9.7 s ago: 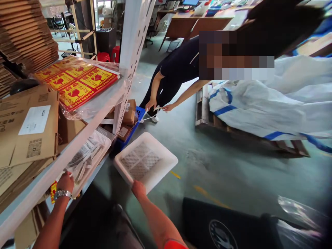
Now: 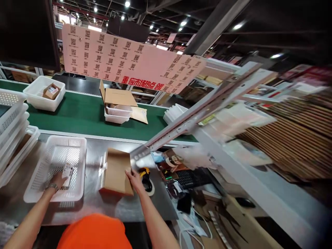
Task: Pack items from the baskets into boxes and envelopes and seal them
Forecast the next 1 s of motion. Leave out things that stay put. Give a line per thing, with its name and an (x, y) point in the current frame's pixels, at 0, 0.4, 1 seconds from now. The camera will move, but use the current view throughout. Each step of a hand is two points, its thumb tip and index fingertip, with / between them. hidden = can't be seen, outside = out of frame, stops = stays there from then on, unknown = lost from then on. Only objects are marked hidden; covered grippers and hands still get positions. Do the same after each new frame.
small brown cardboard box: (116, 173) (116, 172) (124, 176)
right hand: (126, 169)/(125, 168) (113, 174)/(109, 177) (130, 187)/(127, 192)

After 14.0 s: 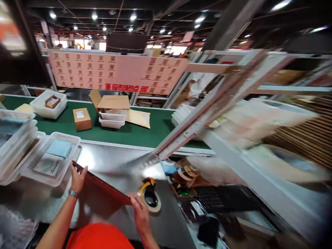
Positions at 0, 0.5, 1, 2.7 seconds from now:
larger folding cardboard carton: (101, 187) (106, 180) (104, 176) (106, 183)
yellow tape dispenser with tape roll: (150, 194) (150, 194) (150, 194) (134, 176)
right hand: (134, 196)/(129, 197) (125, 179)/(125, 177) (110, 179)/(116, 169) (142, 174)/(141, 167)

